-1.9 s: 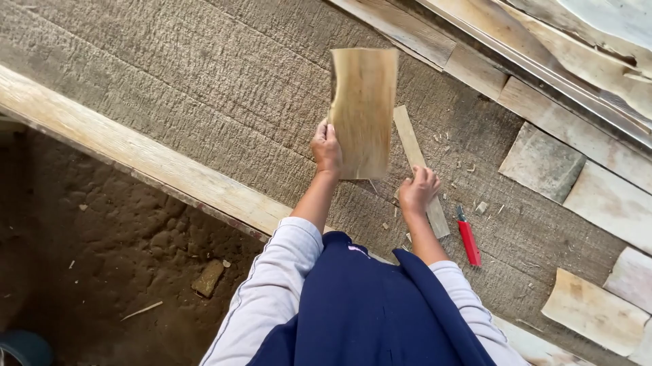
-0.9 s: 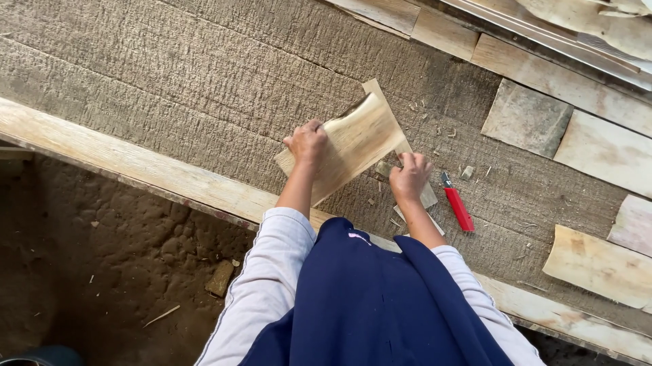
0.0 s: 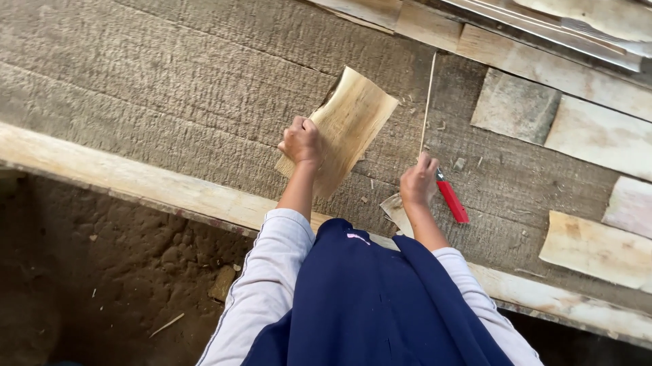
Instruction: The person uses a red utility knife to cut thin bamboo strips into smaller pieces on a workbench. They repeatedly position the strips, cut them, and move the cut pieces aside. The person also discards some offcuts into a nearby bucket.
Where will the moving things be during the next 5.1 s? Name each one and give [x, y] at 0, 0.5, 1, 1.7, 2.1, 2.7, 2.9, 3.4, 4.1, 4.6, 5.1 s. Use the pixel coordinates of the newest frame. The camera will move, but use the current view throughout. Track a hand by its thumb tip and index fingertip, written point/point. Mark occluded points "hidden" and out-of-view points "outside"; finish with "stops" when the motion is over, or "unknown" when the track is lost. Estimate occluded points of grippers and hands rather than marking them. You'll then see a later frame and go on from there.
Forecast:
wide tan veneer sheet with a crack: [341, 130] [356, 120] [352, 117] [337, 111] [373, 151] [384, 150] [384, 150] [377, 151] [380, 152] [389, 152] [386, 151]
long wooden straightedge strip: [426, 120] [398, 136] [372, 151] [411, 122] [444, 97] [382, 138] [381, 138] [388, 140] stops
red utility knife: [451, 198] [451, 198] [451, 198] [451, 198] [451, 198] [457, 204] [446, 197] [436, 166] [446, 193] [402, 197] [398, 195]
small stained rectangular veneer offcut: [395, 210] [388, 191] [350, 179] [300, 178] stops
left hand: [305, 125]/[310, 126] [314, 113]/[320, 112] [312, 112]/[318, 111] [299, 105]/[303, 103] [361, 131]/[364, 118] [384, 167]/[383, 135] [384, 169]/[380, 139] [345, 155]/[329, 130] [330, 147]/[331, 118] [368, 153]/[380, 139] [382, 162]/[383, 139]
right hand: [416, 169]/[421, 159] [368, 172]/[365, 164] [367, 184]/[367, 172] [345, 160]/[347, 155] [415, 160]/[439, 143] [432, 185]/[445, 168] [434, 189]/[446, 179] [420, 164]/[433, 155] [438, 180]/[446, 176] [374, 191]/[397, 162] [384, 191]/[401, 161]

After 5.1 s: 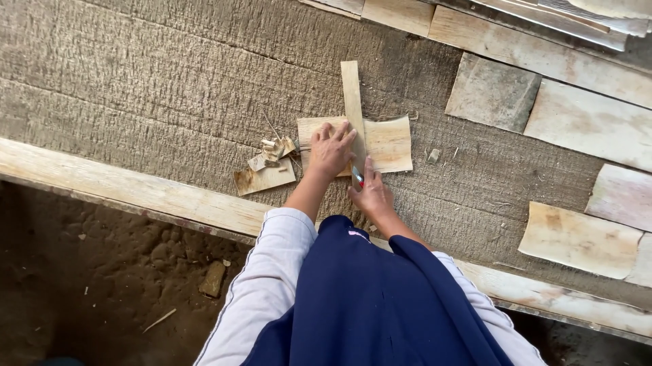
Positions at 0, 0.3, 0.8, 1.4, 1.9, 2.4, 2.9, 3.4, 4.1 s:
red utility knife: [367, 191] [364, 191] [365, 193] [371, 195] [368, 193] [371, 192] [384, 162] [377, 158] [381, 151]
left hand: [355, 157]/[355, 133] [353, 158]/[355, 133] [364, 152]/[359, 144] [291, 132]/[297, 105] [354, 163]/[356, 133] [352, 164]/[353, 133] [355, 175]/[351, 131] stops
right hand: [354, 188]/[371, 155] [349, 188]/[367, 155] [355, 193]/[365, 168] [351, 189]/[369, 158] [351, 190]/[368, 158] [351, 191]/[367, 158] [373, 154]/[377, 149] [367, 166]/[373, 157] [365, 138]/[376, 138]

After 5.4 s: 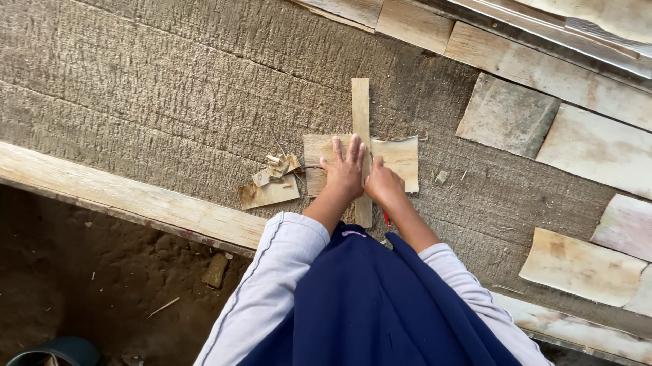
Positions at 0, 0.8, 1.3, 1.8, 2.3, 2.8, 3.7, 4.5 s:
red utility knife: [382, 199] [380, 223] [381, 188] [382, 184] [385, 219] [384, 228] [383, 186] [380, 219]
right hand: [368, 177]/[374, 169] [371, 218]/[378, 209] [369, 169]/[380, 162] [364, 164]/[374, 154] [369, 202]/[376, 191] [371, 212]/[382, 208] [367, 166]/[374, 157] [373, 211]/[381, 205]

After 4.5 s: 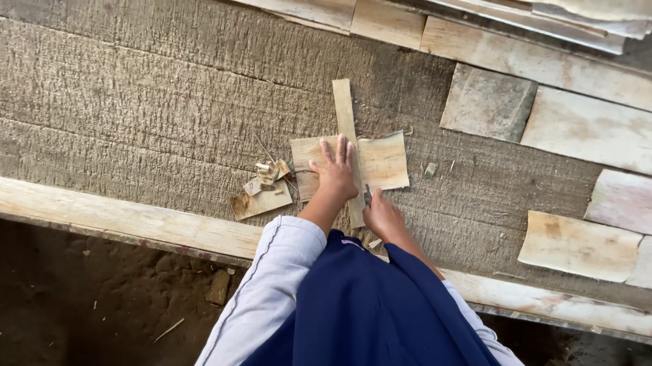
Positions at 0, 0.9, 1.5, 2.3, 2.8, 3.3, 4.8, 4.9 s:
red utility knife: [375, 213] [373, 190] [373, 216] [374, 180] [379, 203] [375, 222] [373, 186] [373, 196]
left hand: [355, 196]/[349, 147] [357, 183]/[350, 147] [354, 194]/[350, 146] [356, 193]/[351, 147] [358, 193]/[351, 147] [354, 194]/[351, 146] [357, 196]/[351, 148] [352, 190]/[351, 148]
right hand: [366, 207]/[375, 200] [354, 169]/[362, 161] [366, 211]/[371, 200] [356, 161]/[363, 152] [364, 186]/[371, 175] [367, 215]/[376, 199] [357, 164]/[365, 156] [365, 178]/[372, 168]

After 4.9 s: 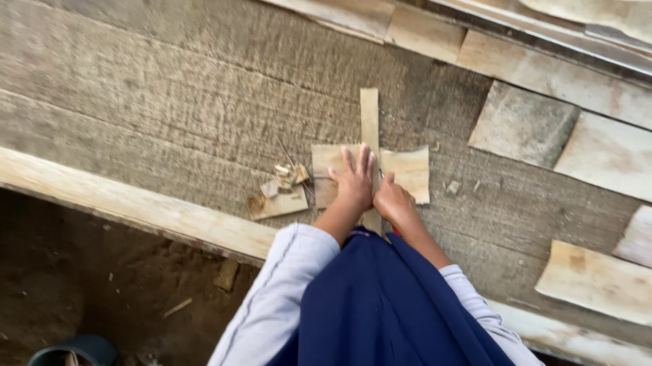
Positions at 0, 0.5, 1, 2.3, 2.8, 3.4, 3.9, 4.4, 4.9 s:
red utility knife: [389, 209] [389, 231] [390, 240] [391, 240] [393, 244] [390, 241] [389, 240] [389, 234] [410, 226]
right hand: [383, 192]/[391, 180] [380, 224]/[385, 216] [380, 222]/[393, 209] [380, 225]/[390, 217] [385, 224]/[394, 213] [381, 225]/[391, 214] [380, 228]/[392, 215] [380, 225]/[389, 215] [430, 196]/[436, 186]

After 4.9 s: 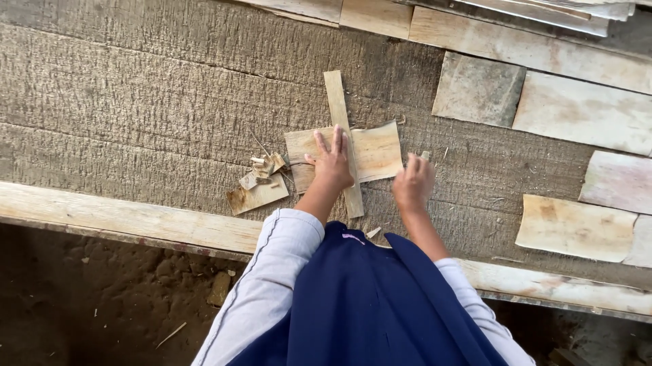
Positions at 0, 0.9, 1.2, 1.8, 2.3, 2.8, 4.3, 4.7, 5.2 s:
wide tan veneer sheet with a crack: [343, 157] [345, 156] [345, 156] [343, 155] [312, 160] [314, 160] [310, 158] [309, 158] [317, 156]
red utility knife: [387, 196] [421, 177] [421, 177] [421, 177] [408, 210] [414, 203] [365, 206] [367, 210] [369, 189]
left hand: [348, 183]/[343, 138] [343, 180]/[342, 137] [344, 181]/[342, 137] [344, 180]/[343, 136] [345, 181]/[343, 138] [349, 184]/[342, 138] [340, 184]/[339, 141] [343, 186]/[340, 142] [319, 175]/[322, 143]
right hand: [403, 168]/[407, 158] [372, 145]/[389, 144] [373, 145]/[391, 143] [372, 146]/[388, 145] [392, 142]/[410, 138] [410, 195]/[427, 186] [365, 219]/[370, 204] [365, 217]/[371, 208] [361, 196]/[371, 192]

